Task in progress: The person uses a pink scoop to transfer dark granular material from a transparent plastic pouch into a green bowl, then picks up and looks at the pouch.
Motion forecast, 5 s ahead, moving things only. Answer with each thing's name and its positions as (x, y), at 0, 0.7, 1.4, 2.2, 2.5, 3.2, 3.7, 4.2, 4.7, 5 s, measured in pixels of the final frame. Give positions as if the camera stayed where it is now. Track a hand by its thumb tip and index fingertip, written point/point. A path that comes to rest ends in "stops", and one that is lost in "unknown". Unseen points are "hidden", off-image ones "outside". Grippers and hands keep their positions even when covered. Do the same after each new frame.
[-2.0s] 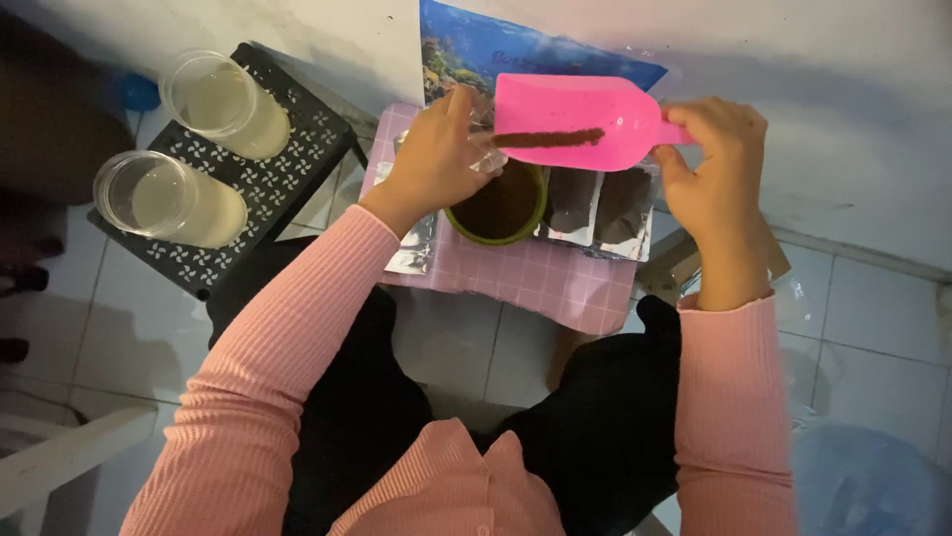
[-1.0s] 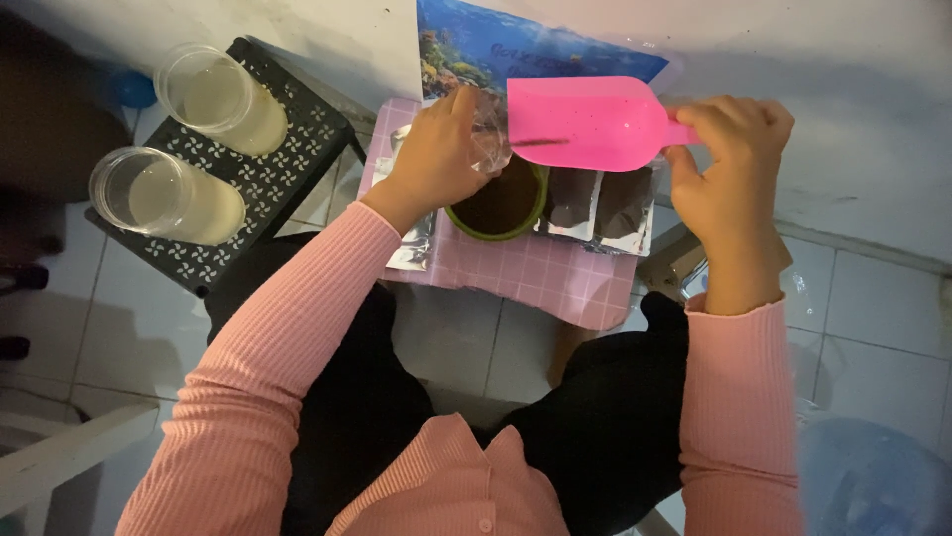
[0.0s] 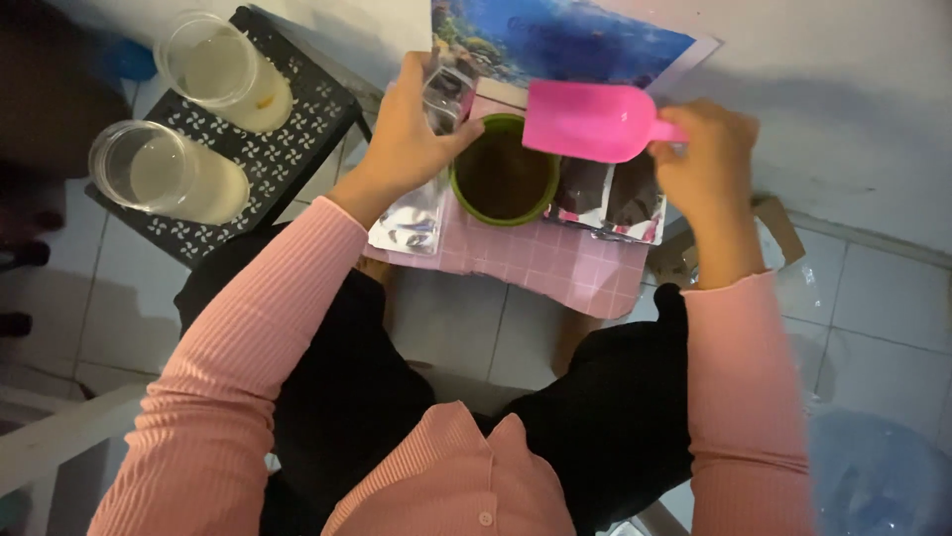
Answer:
pink plastic scoop: (595, 122) (535, 166) (565, 169) (561, 179) (563, 172) (613, 112) (614, 104) (610, 111) stops
clear and silver zip pouch: (448, 95) (434, 112) (441, 113) (450, 120) (448, 122) (464, 127) (497, 128) stops
left hand: (475, 129)/(437, 60) (456, 144)/(423, 78) (453, 147)/(429, 79) (457, 151)/(442, 83) (456, 153)/(440, 86) (463, 160)/(454, 96) (508, 157)/(492, 101) (515, 156)/(495, 105) (510, 150)/(495, 107) (508, 152)/(496, 111)
right hand: (658, 146)/(658, 119) (585, 177)/(577, 165) (612, 209)/(615, 187) (610, 210)/(608, 189) (611, 208)/(611, 185) (670, 152)/(683, 118) (678, 121)/(686, 107) (679, 127)/(683, 112) stops

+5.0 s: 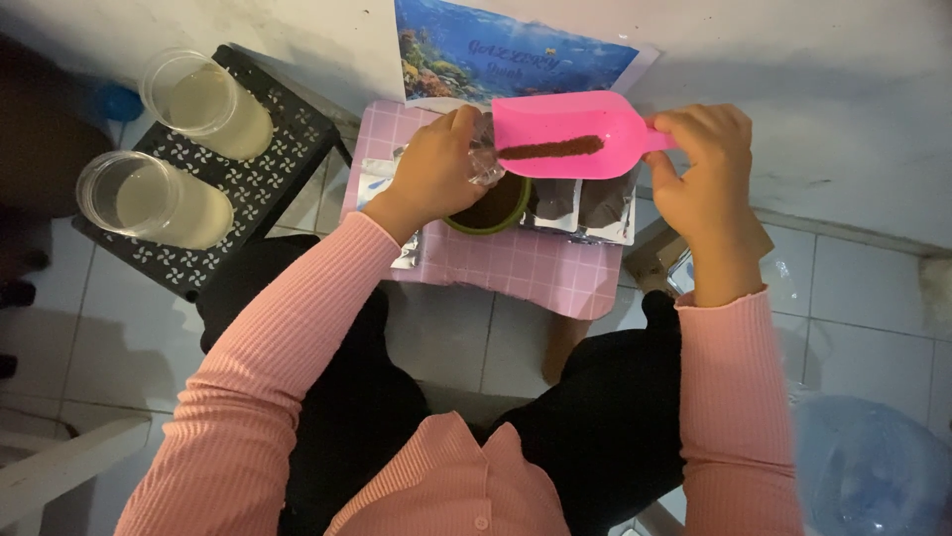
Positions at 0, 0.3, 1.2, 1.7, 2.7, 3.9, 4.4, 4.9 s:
pink plastic scoop: (577, 136) (575, 135) (571, 141) (572, 142) (509, 200) stops
clear and silver zip pouch: (482, 152) (483, 152) (480, 154) (480, 154) (441, 120) (538, 113) (532, 121) (506, 100)
left hand: (490, 170)/(476, 132) (494, 166)/(476, 130) (488, 168)/(475, 133) (484, 175)/(475, 133) (486, 121)/(425, 93) (466, 169)/(490, 144) (485, 187)/(496, 150) (461, 168)/(475, 152)
right hand: (644, 146)/(645, 131) (644, 147)/(645, 134) (644, 150)/(640, 139) (644, 147)/(640, 138) (503, 184)/(495, 147) (559, 147)/(550, 145) (551, 144)/(539, 143) (531, 201)/(575, 130)

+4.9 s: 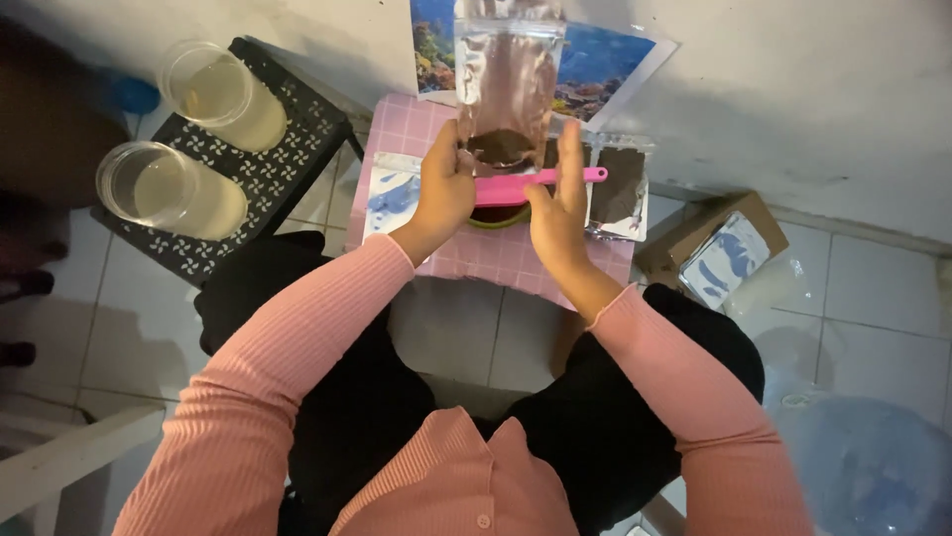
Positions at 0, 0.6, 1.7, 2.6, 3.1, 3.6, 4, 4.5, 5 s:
pink plastic scoop: (515, 188) (515, 188) (515, 188) (515, 188) (508, 175) (514, 172) (529, 174) (537, 184) (538, 182)
clear and silver zip pouch: (507, 89) (539, 94) (504, 90) (408, 102) (389, 116) (397, 125) (409, 135) (427, 144) (427, 149)
left hand: (462, 159)/(476, 143) (489, 159)/(491, 128) (453, 160)/(467, 129) (445, 121)/(374, 58) (400, 155)/(380, 79) (408, 163)/(393, 87) (432, 160)/(403, 92) (449, 168)/(418, 104) (446, 175)/(421, 111)
right hand: (533, 193)/(577, 119) (532, 169)/(538, 159) (529, 173)/(549, 132) (492, 159)/(492, 138) (571, 192)/(565, 173) (575, 195)/(565, 178) (581, 214)/(580, 195) (589, 219)/(587, 196) (594, 214)/(589, 190)

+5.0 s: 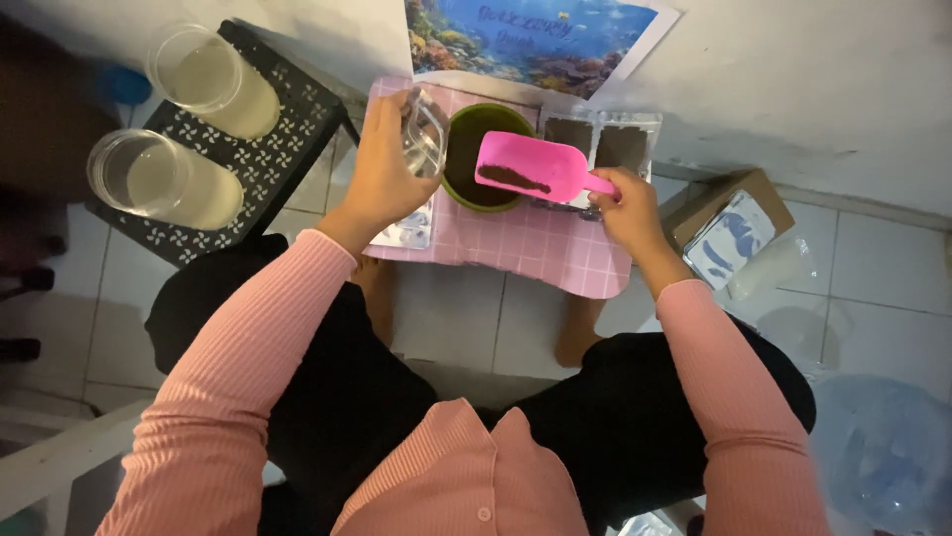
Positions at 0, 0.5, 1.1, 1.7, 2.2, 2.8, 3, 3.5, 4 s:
pink plastic scoop: (540, 167) (572, 111) (574, 102) (569, 107) (571, 101) (594, 73) (572, 104) (512, 148) (516, 153)
clear and silver zip pouch: (424, 134) (449, 129) (463, 132) (464, 133) (468, 135) (451, 122) (435, 118) (402, 127) (400, 129)
left hand: (444, 161)/(416, 93) (463, 157)/(446, 89) (472, 162)/(460, 82) (468, 160)/(463, 88) (471, 161)/(467, 92) (466, 155)/(442, 73) (452, 149)/(418, 70) (420, 157)/(386, 81) (419, 157)/(383, 82)
right hand: (597, 200)/(592, 175) (648, 138)/(652, 103) (653, 122)/(656, 90) (648, 118)/(646, 95) (652, 112)/(650, 95) (672, 126)/(676, 83) (642, 136)/(637, 104) (574, 152)/(559, 132) (585, 172)/(574, 152)

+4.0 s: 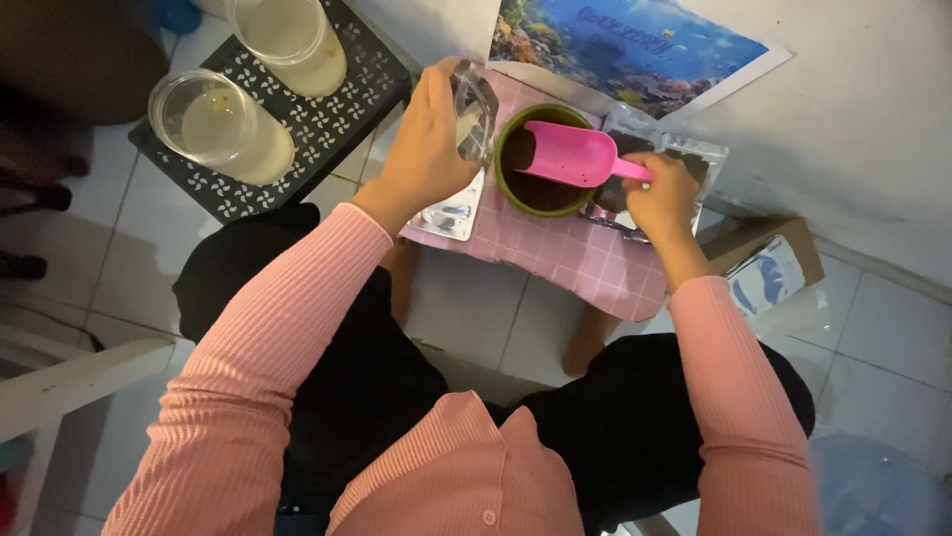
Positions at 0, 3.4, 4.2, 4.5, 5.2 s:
pink plastic scoop: (574, 155) (575, 169) (544, 167) (547, 168) (576, 168)
clear and silver zip pouch: (472, 113) (524, 124) (508, 105) stops
left hand: (482, 145)/(467, 62) (526, 152)/(526, 75) (511, 126)/(500, 54) (517, 128)/(503, 54) (516, 129)/(506, 59)

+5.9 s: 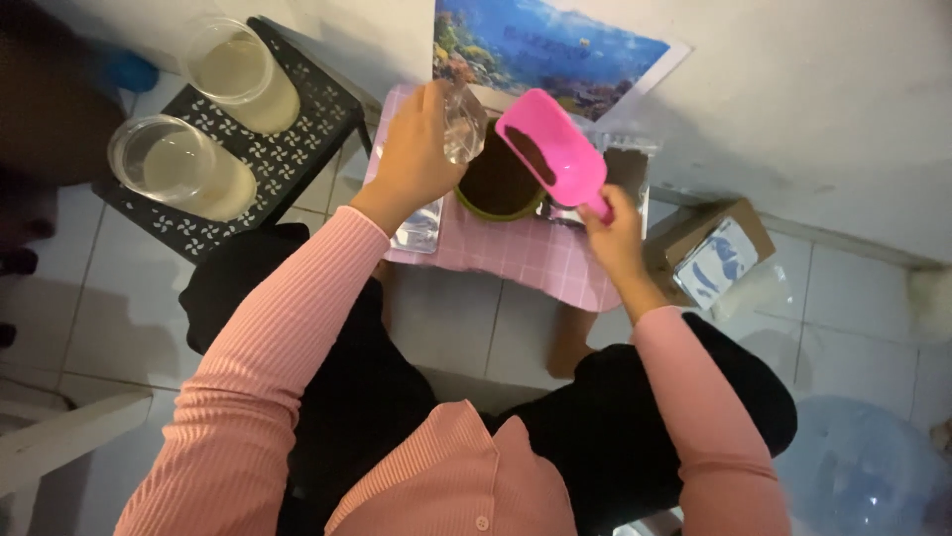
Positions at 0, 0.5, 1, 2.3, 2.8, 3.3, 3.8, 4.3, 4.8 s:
pink plastic scoop: (553, 150) (567, 108) (561, 121) (564, 126) (565, 130) (565, 132) (571, 126) (528, 162) (530, 171)
clear and silver zip pouch: (461, 124) (461, 130) (468, 134) (473, 137) (476, 140) (477, 143) (440, 114) (415, 118) (428, 117)
left hand: (456, 155)/(448, 87) (461, 156)/(453, 98) (469, 165)/(466, 95) (471, 171)/(472, 101) (473, 174)/(472, 106) (474, 175)/(474, 111) (456, 148)/(430, 77) (432, 147)/(398, 75) (446, 152)/(412, 76)
right hand: (584, 211)/(593, 191) (615, 141)/(629, 134) (619, 134)/(631, 122) (634, 135)/(638, 128) (638, 135)/(637, 126) (636, 141)/(636, 131) (627, 149)/(630, 129) (576, 168)/(567, 158) (576, 191)/(574, 177)

